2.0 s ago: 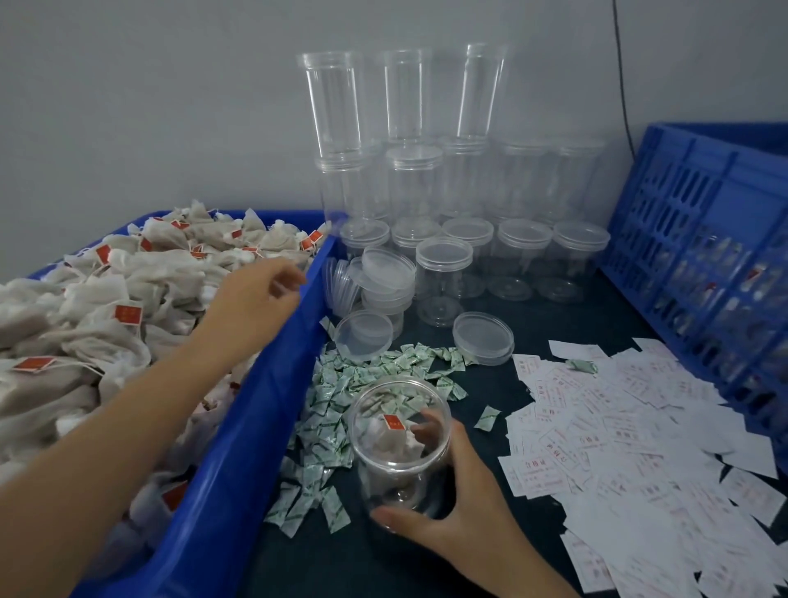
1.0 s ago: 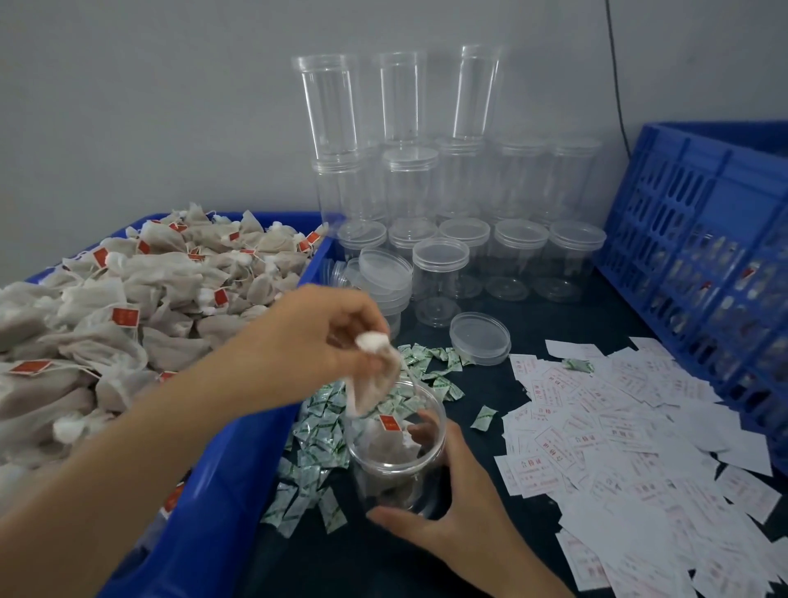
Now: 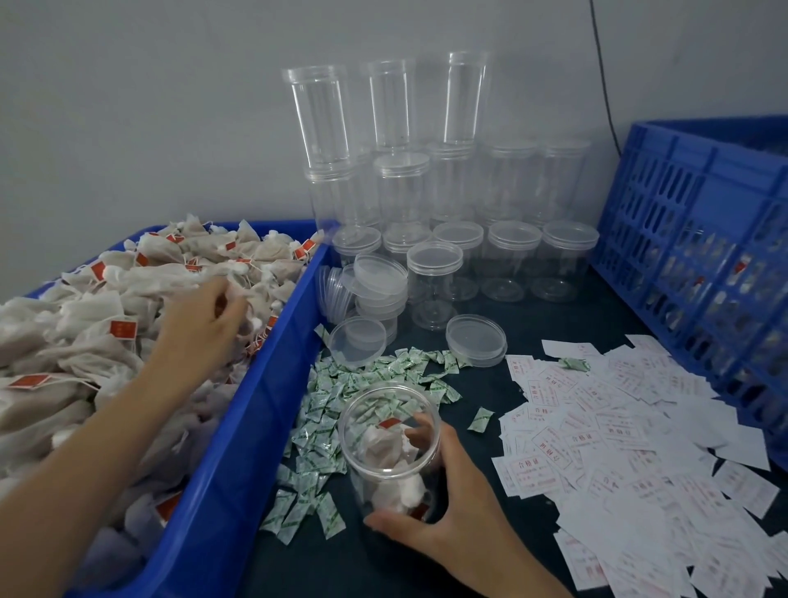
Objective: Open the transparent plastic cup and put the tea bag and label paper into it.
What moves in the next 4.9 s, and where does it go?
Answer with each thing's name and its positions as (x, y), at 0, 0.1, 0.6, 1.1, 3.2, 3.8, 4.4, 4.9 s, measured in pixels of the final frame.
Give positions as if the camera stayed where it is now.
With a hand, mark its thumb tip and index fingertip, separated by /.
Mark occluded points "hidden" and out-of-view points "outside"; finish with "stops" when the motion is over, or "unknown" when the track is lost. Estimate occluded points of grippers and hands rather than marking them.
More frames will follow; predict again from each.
white tea bag: (243, 308) (264, 295) (395, 446) (395, 446) hidden hidden hidden hidden
white tea bag: hidden hidden hidden hidden hidden (225, 323) (402, 434) (402, 434)
left hand: (240, 297)/(238, 313) (254, 290)/(252, 292) (331, 325)/(332, 319) (242, 376)/(249, 371) (219, 388)/(234, 390) (221, 320)/(215, 309) (387, 388)/(395, 369) (452, 447)/(408, 370)
right hand: (362, 538)/(404, 411) (364, 538)/(403, 412) (361, 539)/(401, 414) (362, 536)/(401, 413) (361, 538)/(401, 413) (361, 537)/(401, 411) (359, 530)/(399, 405) (457, 422)/(433, 402)

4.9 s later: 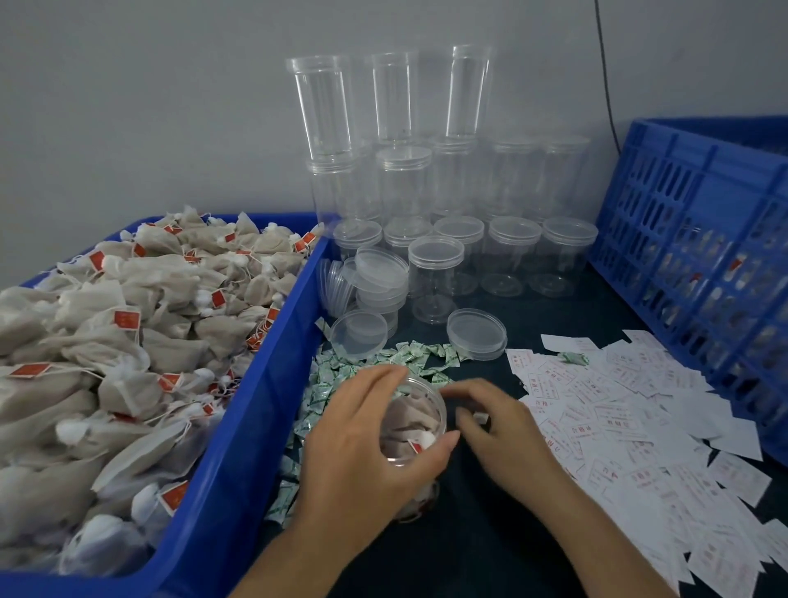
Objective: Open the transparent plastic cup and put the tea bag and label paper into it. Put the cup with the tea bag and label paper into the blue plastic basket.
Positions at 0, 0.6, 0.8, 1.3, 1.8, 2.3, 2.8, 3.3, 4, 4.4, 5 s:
clear plastic cup: (408, 446) (405, 446) (404, 444) (407, 447) (429, 436) (455, 432) (461, 438) (444, 432) (705, 223) outside outside
white tea bag: (410, 425) (410, 425) (410, 425) (410, 425) (431, 416) (458, 413) hidden hidden hidden hidden hidden
small green sachet: hidden (448, 361) (436, 365) (395, 451) hidden hidden hidden hidden hidden hidden hidden
white label paper: (521, 361) (521, 361) (521, 361) (521, 361) (518, 362) (520, 351) (456, 393) (437, 417) (673, 233) outside hidden
left hand: (459, 436)/(413, 361) (446, 423)/(403, 369) (446, 424)/(394, 358) (455, 427)/(391, 345) (474, 417)/(417, 354) (502, 413)/(444, 354) (505, 415)/(445, 351) (503, 479)/(408, 361) (779, 270)/(678, 180) outside (770, 209)/outside
right hand: (459, 414)/(435, 394) (442, 368)/(433, 370) (417, 381)/(412, 357) (515, 381)/(528, 358) (516, 360)/(520, 353) (507, 351)/(521, 347) (446, 379)/(442, 359) (430, 414)/(435, 366) (716, 181)/(657, 138) outside (769, 156)/outside

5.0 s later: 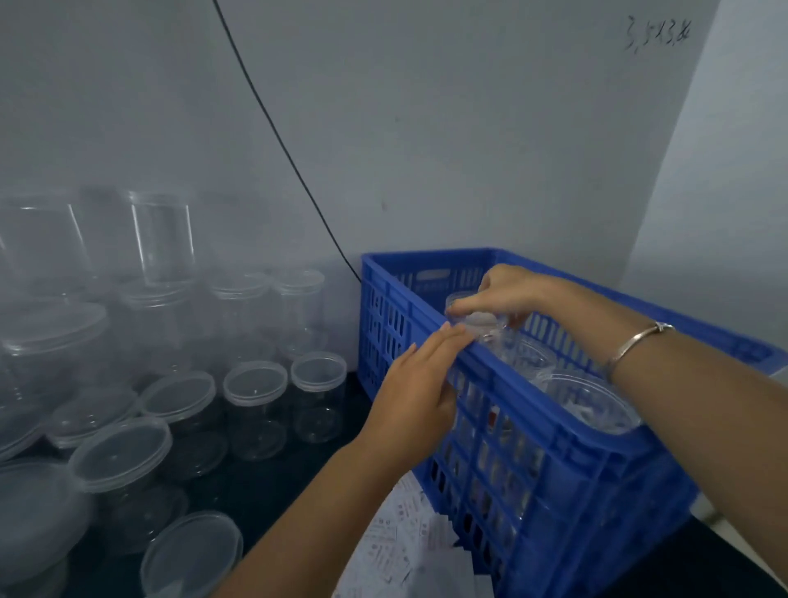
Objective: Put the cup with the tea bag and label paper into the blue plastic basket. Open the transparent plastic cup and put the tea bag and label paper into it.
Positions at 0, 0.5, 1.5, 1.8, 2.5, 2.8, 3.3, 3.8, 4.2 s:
clear plastic cup: (132, 496) (132, 496) (137, 493) (138, 492) (126, 545) outside outside outside outside
clear plastic lid: (121, 453) (121, 453) (123, 452) (124, 452) (109, 502) outside outside outside outside
left hand: (442, 377)/(472, 326) (440, 386)/(472, 327) (167, 464)/(178, 442) (94, 497)/(76, 461) outside outside outside outside outside
right hand: (441, 314)/(488, 315) (465, 299)/(481, 315) (215, 436)/(235, 375) (85, 515)/(140, 423) outside/(103, 461) outside outside outside outside

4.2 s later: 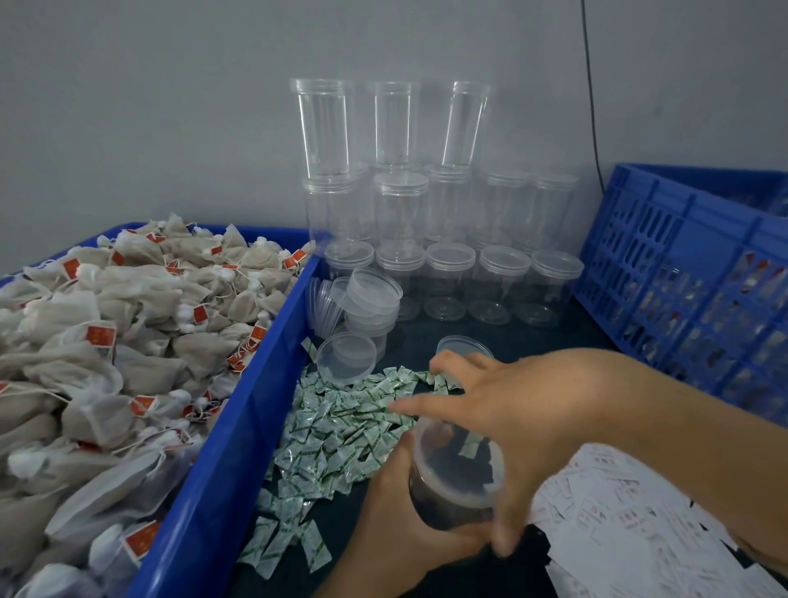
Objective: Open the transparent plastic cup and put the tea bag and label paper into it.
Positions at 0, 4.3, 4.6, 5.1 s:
clear plastic cup: (454, 483) (417, 493) stops
clear plastic lid: (462, 459) (422, 340) stops
white tea bag: hidden hidden (253, 328) (421, 444)
left hand: (495, 534)/(455, 421) (230, 377)/(248, 364) (245, 317)/(248, 319) (408, 404)/(420, 383)
right hand: (498, 537)/(389, 411) (386, 580)/(420, 440) stops

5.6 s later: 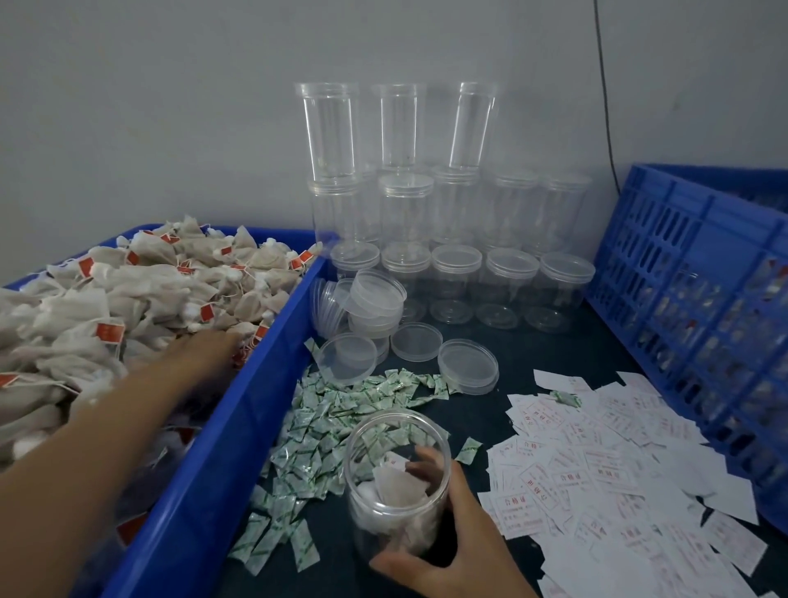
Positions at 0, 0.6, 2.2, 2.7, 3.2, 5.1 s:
white tea bag: hidden (226, 290) (399, 487) (399, 487) (399, 487) hidden
white tea bag: hidden hidden hidden (238, 343) (369, 399) (389, 478)
left hand: (238, 364)/(243, 335) (198, 288)/(220, 258) unknown

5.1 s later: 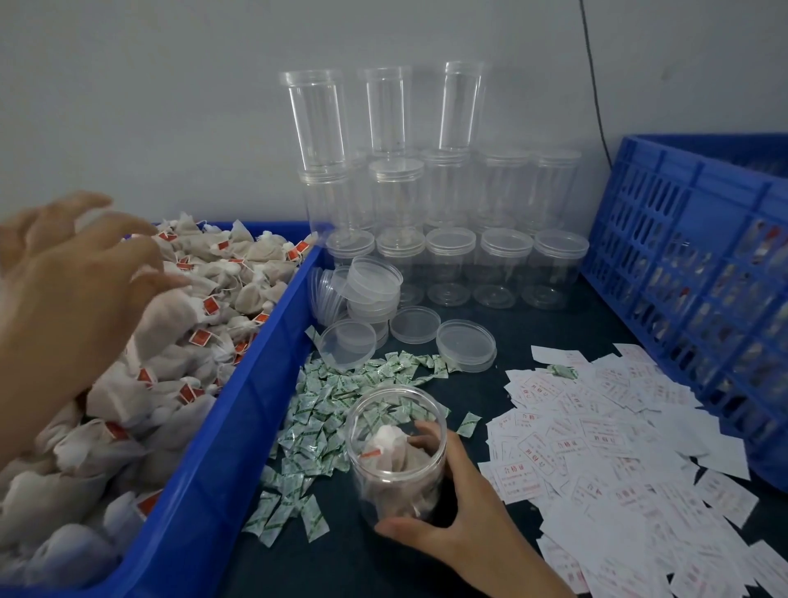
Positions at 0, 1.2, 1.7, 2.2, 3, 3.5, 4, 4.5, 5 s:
clear plastic cup: (396, 462) (404, 470) (406, 468) (399, 469) (405, 465) (406, 462) stops
white tea bag: (160, 323) (415, 441) stops
small green sachet: (469, 424) (463, 431) (454, 398) (393, 398) hidden hidden hidden hidden hidden
white label paper: (559, 356) (559, 356) (559, 356) (559, 356) (559, 356) (559, 356) (534, 357) (546, 347) (528, 329)
left hand: (167, 304)/(167, 286) (440, 430)/(436, 379) (392, 437)/(427, 382) (440, 451)/(401, 349) (452, 462)/(407, 356) (455, 460)/(410, 357) (461, 460)/(417, 360) stops
right hand: (372, 539)/(407, 418) (449, 436)/(447, 419) (453, 381)/(449, 378) (390, 407)/(382, 390) (447, 393)/(443, 385) (538, 369)/(544, 342) (555, 366)/(551, 365) (547, 358)/(550, 355) (521, 334)/(524, 332)

